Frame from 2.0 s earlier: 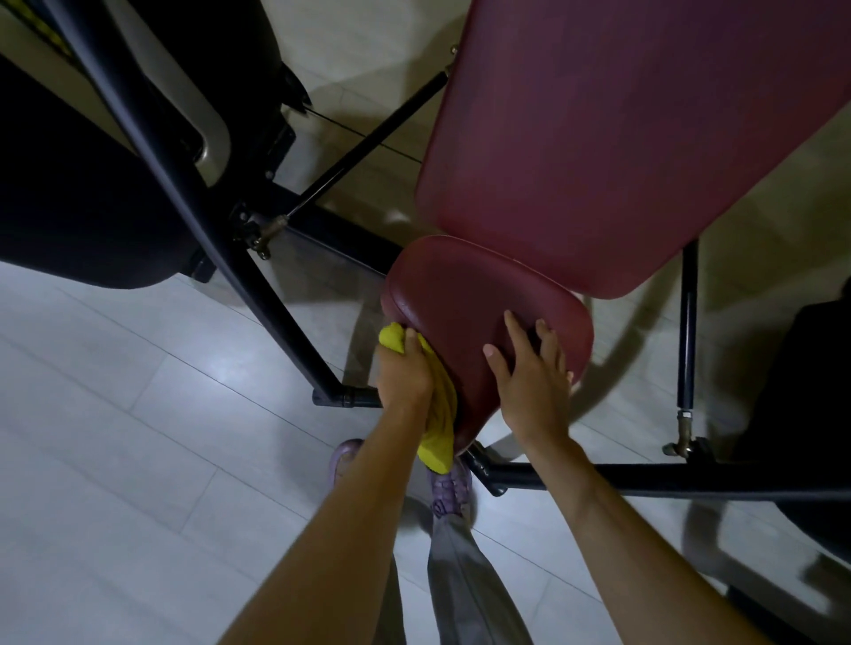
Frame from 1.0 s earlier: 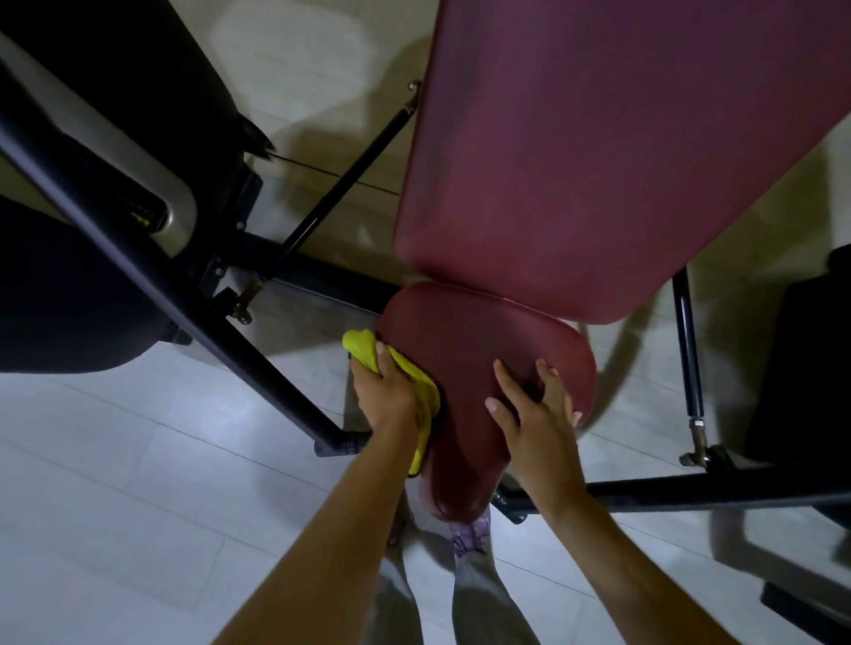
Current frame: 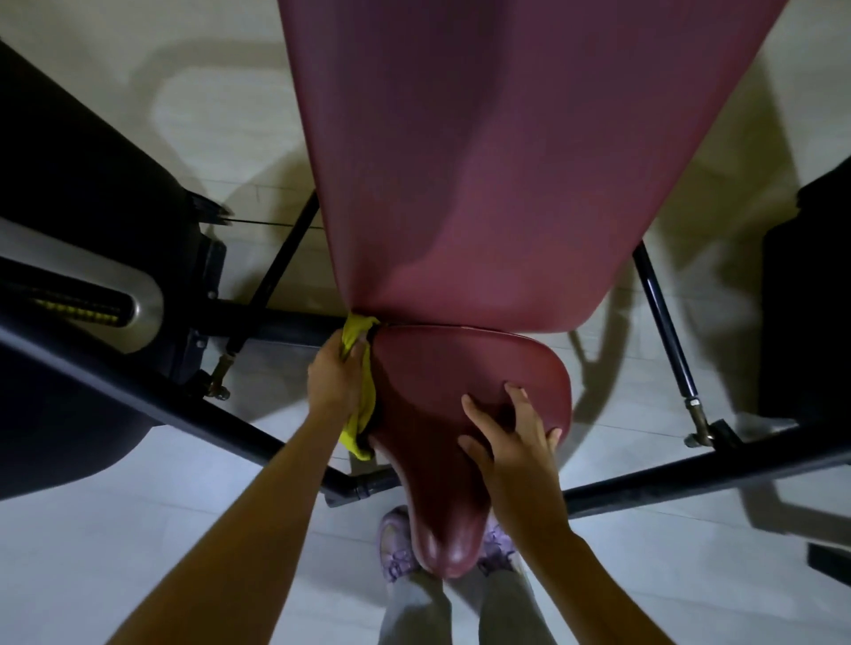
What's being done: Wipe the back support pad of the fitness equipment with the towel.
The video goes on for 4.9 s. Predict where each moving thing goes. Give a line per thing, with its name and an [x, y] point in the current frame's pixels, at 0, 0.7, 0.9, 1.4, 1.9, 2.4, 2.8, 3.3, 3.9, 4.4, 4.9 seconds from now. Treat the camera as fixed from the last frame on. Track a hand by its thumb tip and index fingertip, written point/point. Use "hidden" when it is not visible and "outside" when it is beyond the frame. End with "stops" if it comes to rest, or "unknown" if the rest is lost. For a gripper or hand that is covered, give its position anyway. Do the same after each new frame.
yellow and gray towel: [362, 382] [391, 450] [417, 545] outside hidden hidden hidden hidden hidden hidden hidden
left hand: [359, 338]/[360, 339] [393, 512]/[410, 498] [411, 583]/[417, 588] unknown
right hand: [463, 439]/[464, 404] [517, 475]/[517, 432] [539, 555]/[527, 524] unknown

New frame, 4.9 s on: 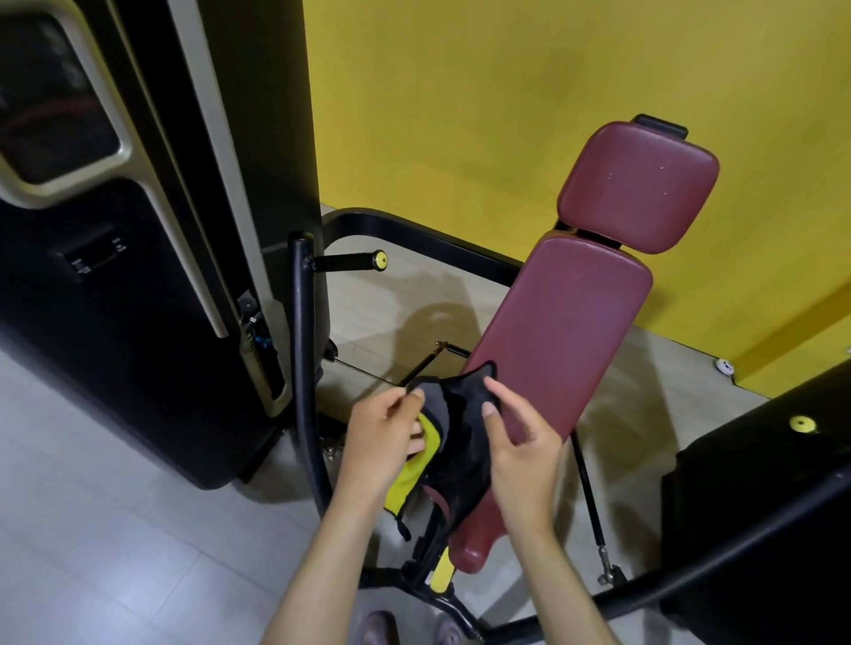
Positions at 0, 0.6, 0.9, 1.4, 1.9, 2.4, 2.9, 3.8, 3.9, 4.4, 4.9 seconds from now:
yellow and gray towel: [445, 439] [440, 433] [428, 444] [414, 445] [468, 416] [468, 437] [433, 453] [495, 459] [511, 440] [590, 367] [710, 264]
left hand: [420, 391]/[423, 414] [428, 390]/[453, 393] [435, 394]/[442, 395] [390, 387]/[393, 388] [435, 425]/[430, 407] [456, 415]/[468, 402] [425, 388]/[423, 386] [471, 446]/[476, 420] [485, 423]/[480, 412] [600, 307]/[579, 302] [644, 188]/[638, 168]
right hand: [489, 405]/[488, 379] [459, 437]/[446, 398] [475, 418]/[462, 407] [467, 406]/[466, 423] [519, 364]/[508, 384] [520, 405]/[576, 367] [466, 440]/[473, 405] [531, 447]/[541, 439] [550, 432]/[561, 435] [608, 350]/[587, 348] [758, 237]/[735, 238]

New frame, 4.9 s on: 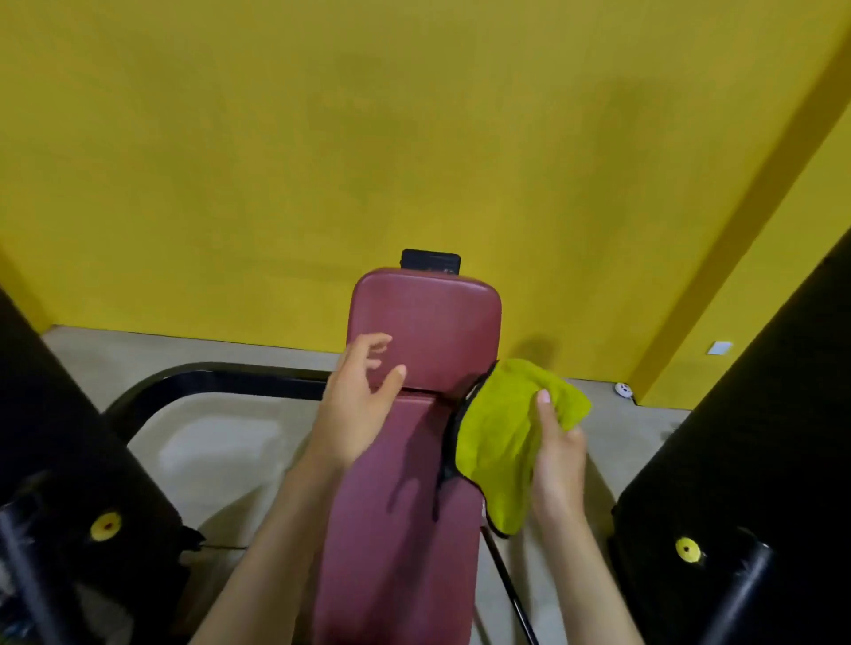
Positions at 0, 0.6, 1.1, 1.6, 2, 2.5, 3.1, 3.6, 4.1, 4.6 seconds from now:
yellow and gray towel: [508, 436] [475, 287] [418, 281] [451, 282] [455, 272] [491, 308] [493, 356] [442, 285] [388, 292] [408, 264]
left hand: [402, 366]/[392, 341] [354, 313]/[344, 284] [342, 315]/[336, 290] [348, 335]/[341, 303] [344, 339]/[338, 306] [355, 342]/[339, 300] [360, 350]/[337, 312] [314, 369]/[286, 329] [306, 411]/[310, 395] [300, 437]/[311, 411]
right hand: [545, 393]/[525, 395] [465, 298]/[470, 257] [354, 301]/[360, 293] [396, 290]/[390, 266] [440, 283]/[414, 263] [494, 286]/[495, 265] [494, 341]/[504, 328] [366, 296]/[373, 264] [343, 358]/[349, 332] [363, 301]/[354, 280]

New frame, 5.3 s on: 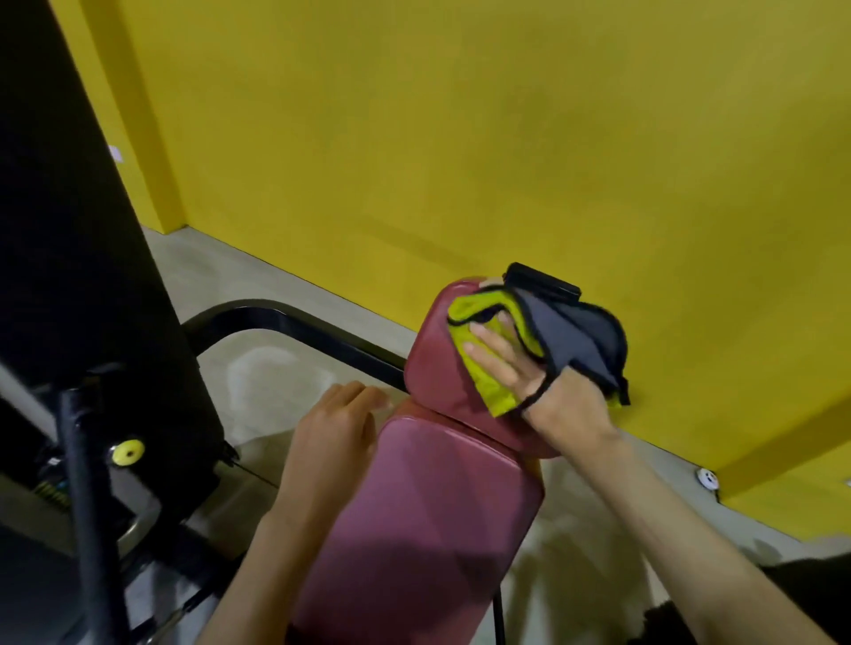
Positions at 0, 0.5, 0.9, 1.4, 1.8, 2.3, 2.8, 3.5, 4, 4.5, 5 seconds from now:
yellow and gray towel: [529, 356] [538, 402] [572, 356] [549, 479] [539, 532] [544, 514] [543, 526] [499, 610] outside [474, 644] outside
left hand: [365, 421]/[386, 410] [394, 424]/[416, 417] [397, 439]/[426, 416] [376, 454]/[396, 436] [438, 497]/[455, 477] [446, 518]/[470, 463] [445, 523]/[467, 465] [444, 623]/[465, 583] [437, 640]/[458, 599] outside/[445, 629] outside/[442, 633]

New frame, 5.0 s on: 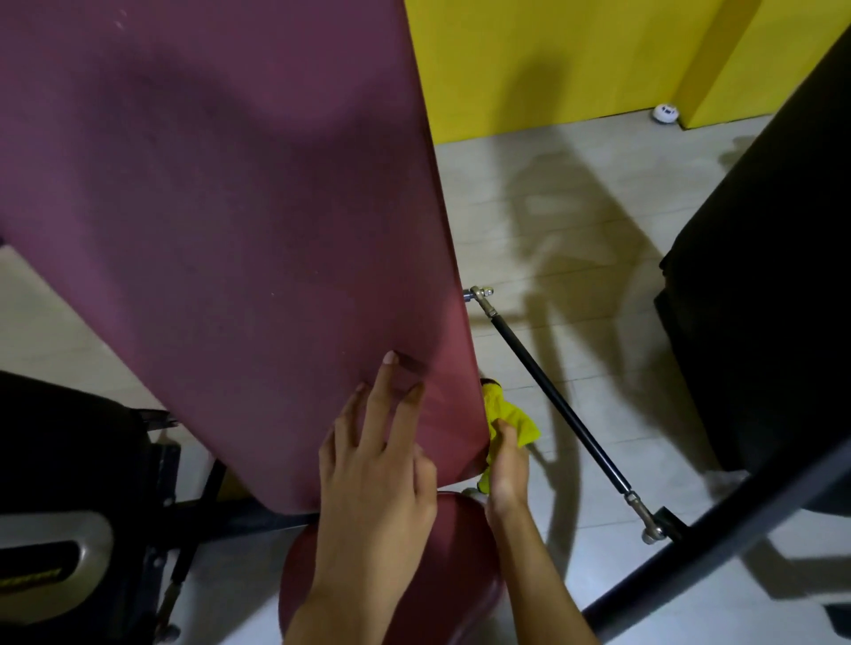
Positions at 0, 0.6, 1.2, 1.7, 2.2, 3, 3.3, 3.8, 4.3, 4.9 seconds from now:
yellow and gray towel: [507, 423] outside outside outside outside [150, 351] [116, 391] [141, 368] [142, 397] [252, 483]
left hand: [414, 469]/[423, 396] [234, 512]/[229, 428] [75, 537]/[41, 463] [134, 461]/[107, 392] [220, 542]/[197, 470] [114, 520]/[97, 482] [49, 365]/[85, 346] [24, 326]/[132, 324] [74, 377]/[164, 406] [219, 474]/[230, 458]
right hand: [497, 423]/[489, 445] [330, 12]/outside outside outside outside [157, 430]/[176, 406] [144, 425]/[144, 403] [121, 304]/[40, 264] [159, 322]/[44, 271] [164, 327]/[55, 288]

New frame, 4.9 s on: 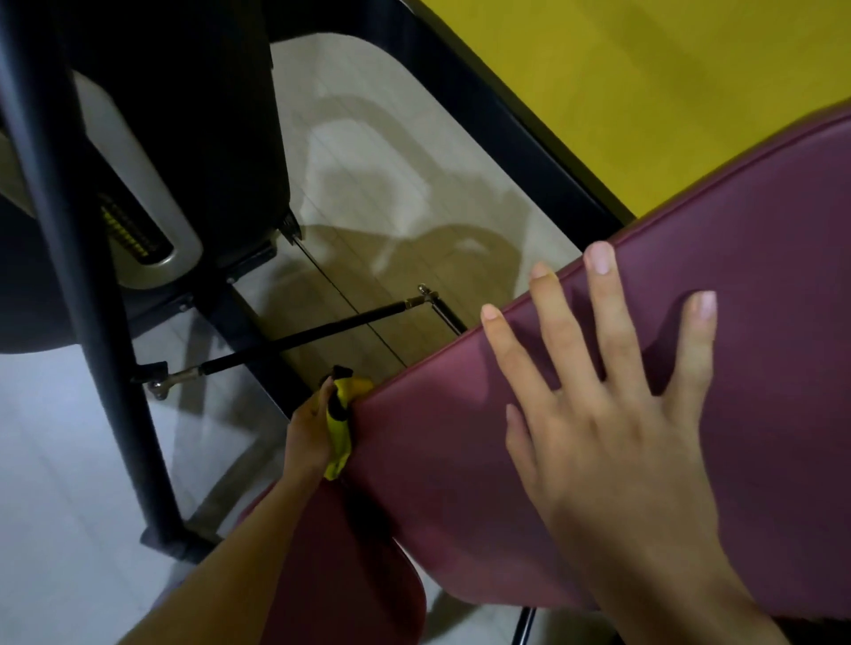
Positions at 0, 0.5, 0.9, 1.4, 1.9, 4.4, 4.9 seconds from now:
yellow and gray towel: [340, 419] [352, 399] [325, 426] [326, 432] [376, 454] hidden [490, 545]
left hand: [334, 390]/[345, 381] [351, 375]/[366, 367] [317, 384]/[344, 397] [303, 400]/[329, 421] [335, 417]/[339, 427] [346, 472]/[374, 456] [369, 496]/[395, 493]
right hand: [525, 404]/[511, 305] [420, 475]/[422, 411] [420, 492]/[426, 428] [373, 537]/[369, 486] [383, 585]/[390, 552] unknown

